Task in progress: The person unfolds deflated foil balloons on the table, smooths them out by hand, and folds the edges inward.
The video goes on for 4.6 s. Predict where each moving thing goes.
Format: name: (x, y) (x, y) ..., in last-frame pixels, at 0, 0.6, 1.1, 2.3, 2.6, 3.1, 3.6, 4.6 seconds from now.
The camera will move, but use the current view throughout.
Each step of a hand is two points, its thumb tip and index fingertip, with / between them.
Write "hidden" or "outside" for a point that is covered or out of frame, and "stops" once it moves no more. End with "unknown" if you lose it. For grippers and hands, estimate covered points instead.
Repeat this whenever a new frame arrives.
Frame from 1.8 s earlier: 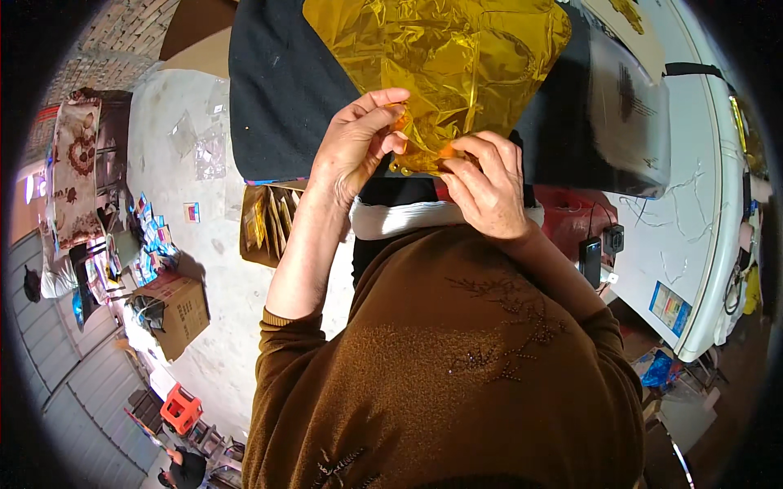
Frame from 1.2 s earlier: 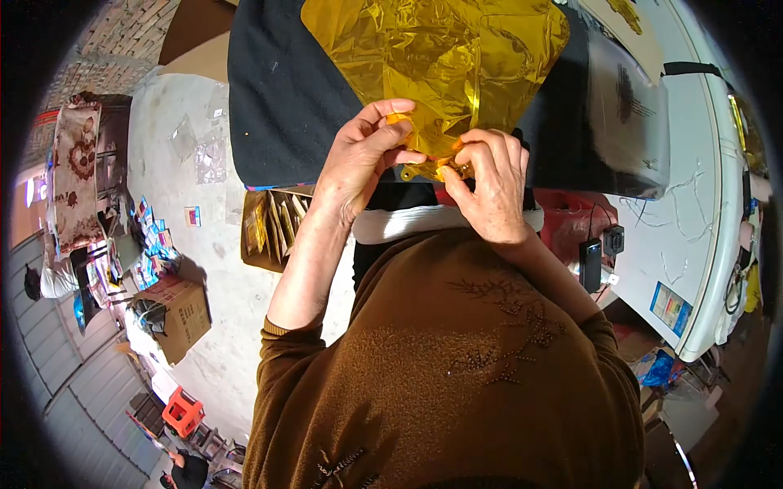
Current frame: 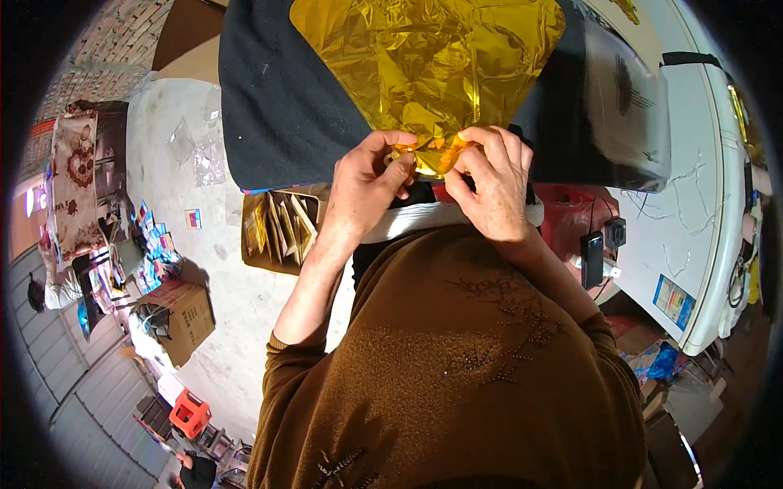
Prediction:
gold foil balloon: (428, 67) (432, 68) (432, 60) (457, 19) (442, 20) outside outside outside
left hand: (408, 158)/(410, 144) (417, 168)/(417, 141) (450, 166)/(460, 128) (461, 173)/(479, 107) (448, 174)/(470, 108) (449, 132)/(470, 81) (450, 126)/(469, 71) (500, 55)/outside
right hand: (453, 172)/(464, 168) (460, 170)/(470, 133) (460, 172)/(463, 155) outside outside outside outside (432, 11)/outside

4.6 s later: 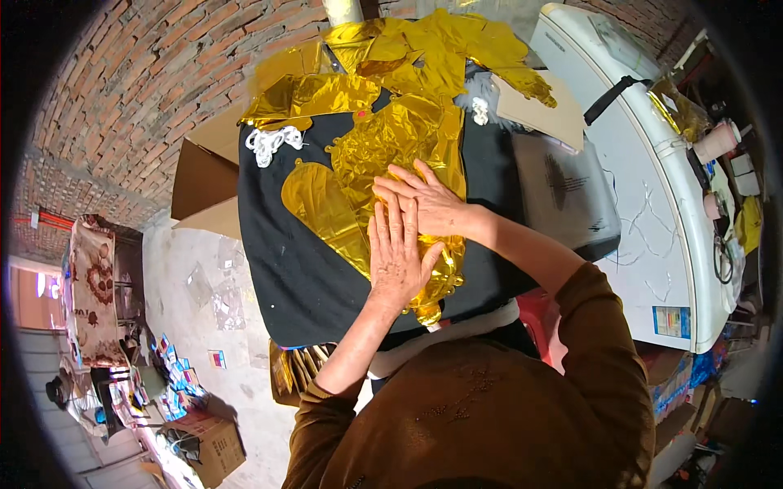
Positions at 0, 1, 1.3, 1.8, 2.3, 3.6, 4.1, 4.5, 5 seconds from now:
small white ribbon bundle: (480, 110) (480, 110) (480, 110) (480, 110) (480, 110) (480, 110) (480, 110) (491, 79) (494, 90)
left hand: (441, 244)/(412, 200) (453, 244)/(430, 204) (455, 243)/(432, 202) unknown
right hand: (394, 217)/(378, 188) (478, 129)/(478, 115) (479, 119)/(469, 109) (473, 104)/(466, 93) (474, 97)/(464, 81) (452, 70)/(451, 65) (498, 101)/(500, 92) (499, 68)/(499, 64) (504, 78)/(503, 72)

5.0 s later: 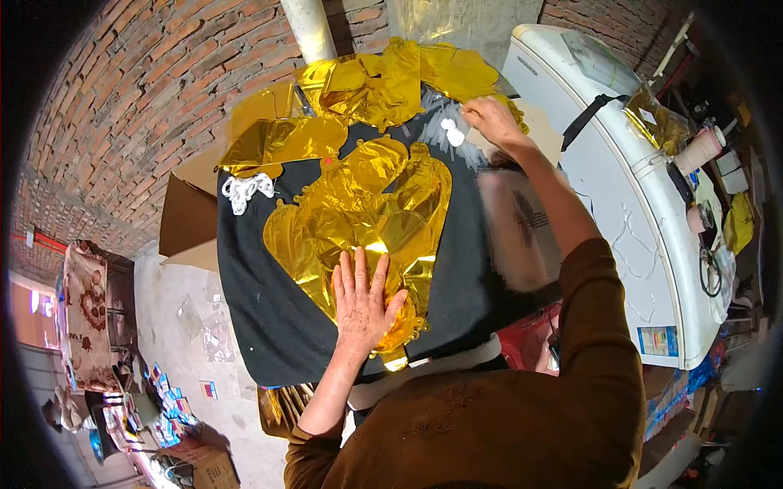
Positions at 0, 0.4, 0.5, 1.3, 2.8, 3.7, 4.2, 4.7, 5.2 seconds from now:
gold foil balloon: (365, 230) (365, 230) (365, 230) (365, 230) (366, 262) (366, 267) (364, 270) stops
right hand: (461, 119)/(461, 111) (444, 136)/(448, 131) (444, 136)/(449, 132) (496, 400)/(495, 375) (392, 391)/(371, 376) (408, 383)/(393, 378) (392, 382)/(385, 377) (385, 370)/(384, 366) (393, 376)/(386, 373)

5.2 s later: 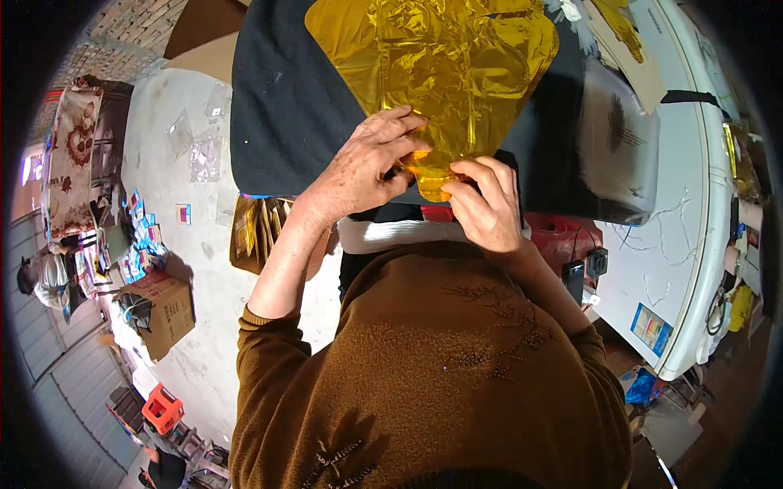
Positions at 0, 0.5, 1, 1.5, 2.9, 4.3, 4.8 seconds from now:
gold foil balloon: (434, 67) (434, 70) (432, 69) (429, 72) (432, 74) (452, 37) (450, 26)
left hand: (403, 171)/(429, 147) (418, 158)/(421, 148) (415, 152)/(423, 139) (402, 163)/(429, 152) (451, 148)/(461, 108) (456, 143)/(463, 96) (457, 134)/(463, 87)
right hand: (454, 195)/(451, 184) (450, 191)/(450, 180) (448, 166)/(454, 161) (454, 172)/(468, 153) (454, 193)/(442, 176) (481, 169)/(475, 148) (395, 37)/outside

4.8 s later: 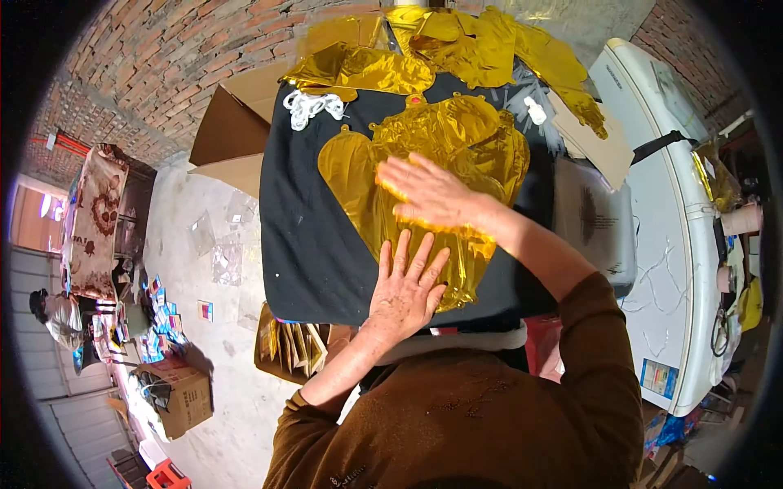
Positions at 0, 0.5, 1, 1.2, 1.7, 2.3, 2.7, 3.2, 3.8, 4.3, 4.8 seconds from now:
gold foil balloon: (361, 70) (361, 70) (361, 70) (361, 70) (355, 66) (341, 65) (346, 52) (341, 36) (278, 14) (133, 81) (156, 117)
folded gold foil balloons: hidden hidden hidden hidden hidden hidden (315, 29) (315, 29) (376, 41) (348, 4) (342, 27)
left hand: (444, 286)/(446, 248) (440, 286)/(442, 246) (440, 294)/(435, 247) (439, 297)/(428, 247) (442, 287)/(430, 238) (419, 282)/(403, 224) (359, 121)/(329, 70) (347, 28)/(343, 37) outside (99, 96)/(103, 88) (111, 127)/(123, 111)
right hand: (394, 209)/(382, 169) (414, 123)/(409, 94) (390, 96)/(388, 73) (384, 96)/(389, 84) (390, 88)/(390, 87) (382, 62)/(396, 61) (375, 22)/(379, 19) (363, 58)/(358, 39) (381, 77)/(382, 67) (374, 10)/(382, 9) (364, 43)/(382, 35)

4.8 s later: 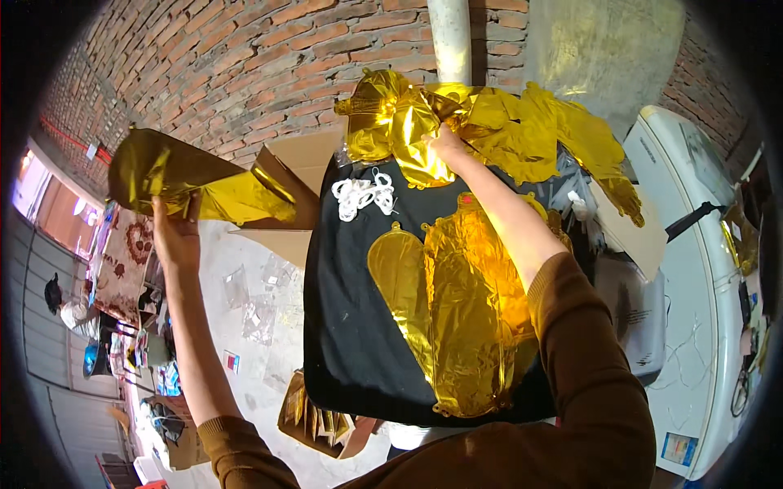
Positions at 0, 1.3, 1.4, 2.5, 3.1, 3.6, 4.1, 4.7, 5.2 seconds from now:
gold foil balloon: (202, 186) (415, 361) (465, 359) (479, 327) (482, 328) (478, 330) (479, 334) (489, 330) (496, 332)
folded gold foil balloons: (398, 125) outside stops
left hand: (154, 198)/(167, 182) (253, 238)/(269, 262) (274, 264)/(283, 265) (451, 382)/(465, 374) (437, 382)/(462, 373) (419, 388)/(451, 369) (477, 384)/(484, 358) (492, 386)/(497, 352) (495, 380)/(495, 342)
right hand: (416, 136)/(434, 126) (553, 400)/(540, 365) (580, 345)/(574, 312) (529, 204)/(531, 201) (531, 222)/(534, 208) (534, 221)/(535, 213) (529, 228)/(532, 224) (545, 258)/(554, 247) (544, 322)/(555, 320)

